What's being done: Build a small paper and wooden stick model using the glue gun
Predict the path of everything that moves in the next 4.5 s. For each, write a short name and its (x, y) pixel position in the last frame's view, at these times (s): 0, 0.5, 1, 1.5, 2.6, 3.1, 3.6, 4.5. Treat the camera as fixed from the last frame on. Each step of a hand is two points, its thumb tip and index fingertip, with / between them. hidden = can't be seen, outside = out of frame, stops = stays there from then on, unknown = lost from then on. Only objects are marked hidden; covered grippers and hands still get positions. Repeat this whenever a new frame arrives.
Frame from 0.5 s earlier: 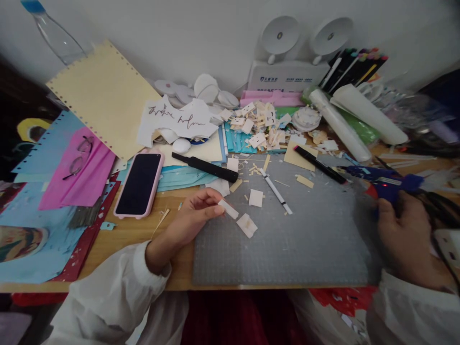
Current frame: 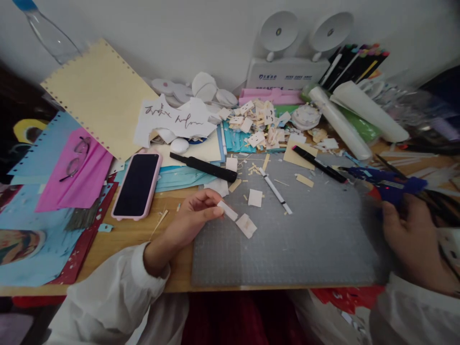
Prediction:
narrow white paper strip: (228, 211) (229, 216) (238, 231) (241, 230) (244, 227) stops
left hand: (225, 210)/(222, 207) (225, 219)/(220, 212) (231, 237)/(228, 225) (237, 240)/(231, 227) (231, 246)/(247, 234) (230, 246)/(244, 235) stops
right hand: (378, 200)/(395, 192) (314, 228)/(315, 223) (235, 235)/(236, 228) (240, 231)/(239, 230) (253, 227)/(254, 229) (253, 230)/(249, 229) (252, 232)/(249, 230) (252, 228)/(248, 224)

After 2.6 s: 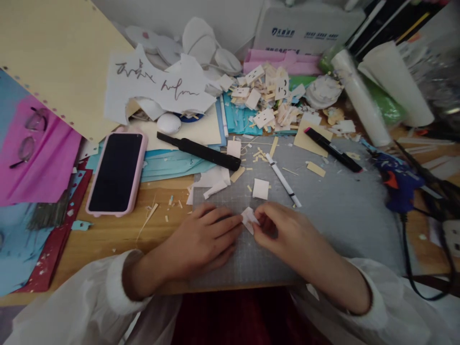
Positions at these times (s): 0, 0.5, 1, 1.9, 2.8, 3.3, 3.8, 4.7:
white rectangular paper card: (249, 218) (249, 218) (249, 219) (248, 218) (243, 239) (244, 244) (244, 250) (204, 199)
left hand: (233, 246)/(252, 232) (232, 246)/(248, 233) (234, 242)/(246, 231) (232, 243)/(244, 233) (236, 248)/(244, 234) (225, 253)/(240, 245) (235, 259)/(240, 234) (202, 199)/(206, 201)
right hand: (257, 223)/(259, 226) (257, 226)/(253, 226) (256, 228)/(252, 226) (257, 225)/(251, 220) (257, 242)/(250, 245) (266, 245)/(257, 257) (263, 250)/(263, 272) (294, 282)/(280, 284)

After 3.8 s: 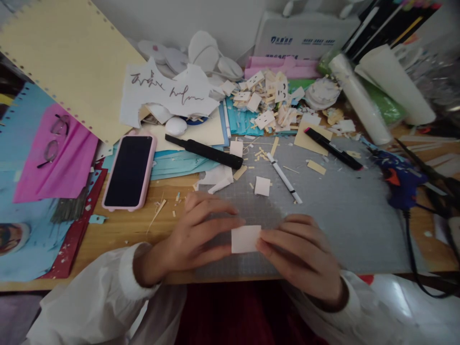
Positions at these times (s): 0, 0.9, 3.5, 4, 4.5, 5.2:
narrow white paper strip: hidden hidden hidden hidden (230, 241) (268, 216)
white rectangular paper card: (246, 239) (212, 194) (292, 292) outside (231, 244) (268, 216)
left hand: (237, 247)/(242, 224) (207, 192)/(211, 194) (296, 317)/(299, 286) outside/(268, 317) (234, 254)/(230, 215) (243, 217)/(254, 197)
right hand: (264, 238)/(263, 257) (293, 269)/(281, 272) unknown

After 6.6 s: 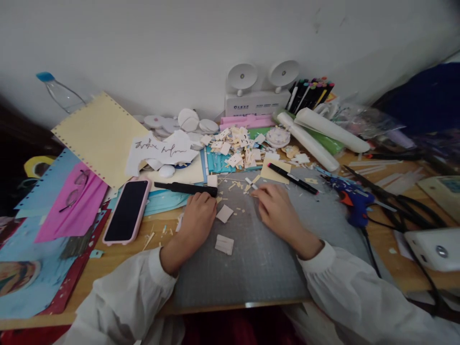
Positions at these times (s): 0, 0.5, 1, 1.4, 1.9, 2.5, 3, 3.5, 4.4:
short flat wooden stick: hidden hidden (202, 207) (199, 237) (209, 272) (211, 269) (212, 267) (213, 259) (219, 259)
small white paper square: (224, 214) (224, 211) (236, 201) stops
white stick with dark bands: (253, 187) (241, 212) stops
small white marked paper tile: (213, 180) (213, 180) (213, 180) (213, 180) (212, 182) (225, 177) hidden hidden hidden
left hand: (215, 205)/(214, 209) (214, 205)/(219, 204) (200, 207)/(197, 206) (192, 229)/(194, 237) (204, 268)/(205, 274) (206, 267)/(207, 273) (206, 265)/(208, 270) (210, 260)/(209, 261) (212, 255)/(218, 260)
right hand: (260, 202)/(250, 197) (233, 230)/(220, 218) (247, 217)/(238, 208) (232, 247)/(223, 233) (218, 188)/(208, 183) (222, 170)/(229, 178) (240, 135)/(239, 137) (218, 269)/(221, 279) (298, 195)/(294, 191)

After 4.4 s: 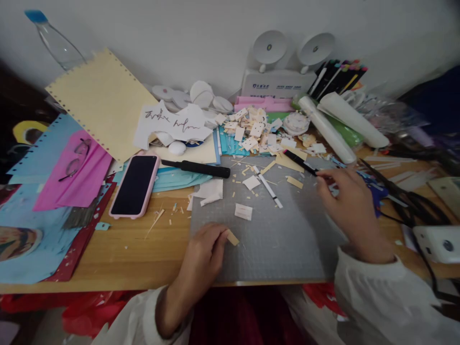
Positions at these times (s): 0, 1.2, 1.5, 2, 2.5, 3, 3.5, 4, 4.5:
short flat wooden stick: (232, 238) (221, 255) (216, 251) (216, 248) (235, 250) (235, 253) (245, 239) (245, 246) (241, 235)
black utility knife: (198, 169) (198, 169) (196, 169) (211, 133) (254, 210) (255, 218) (272, 216) (267, 215) (256, 218)
left hand: (225, 233)/(231, 238) (220, 236)/(218, 253) (215, 239)/(216, 244) (214, 242)/(218, 243) (229, 243)/(234, 241) (224, 250)/(231, 253) (215, 244)/(217, 240) (188, 221)/(188, 218) (176, 211)/(183, 200)
right hand: (317, 181)/(313, 177) (271, 169)/(266, 163) (208, 178)/(208, 170) (223, 156)/(224, 150) (242, 245)/(250, 236) (243, 253)/(251, 242) (251, 240)/(259, 233) (253, 244)/(262, 236) (252, 238)/(256, 233)

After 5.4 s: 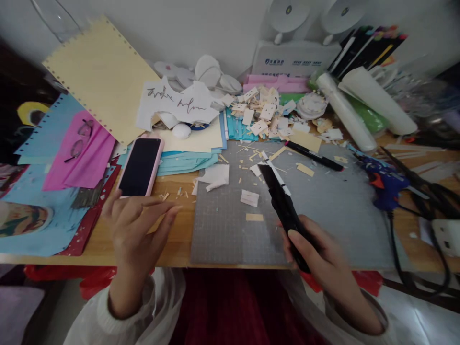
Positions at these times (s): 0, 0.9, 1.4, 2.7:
black utility knife: (285, 213) (285, 215) (243, 236) (321, 237)
left hand: (175, 208)/(177, 207) (195, 216)/(202, 224) (239, 233)/(240, 225) (246, 251)/(248, 226)
right hand: (287, 230)/(281, 234) (290, 235)/(287, 213) (265, 268)/(251, 231) (287, 227)/(280, 220)

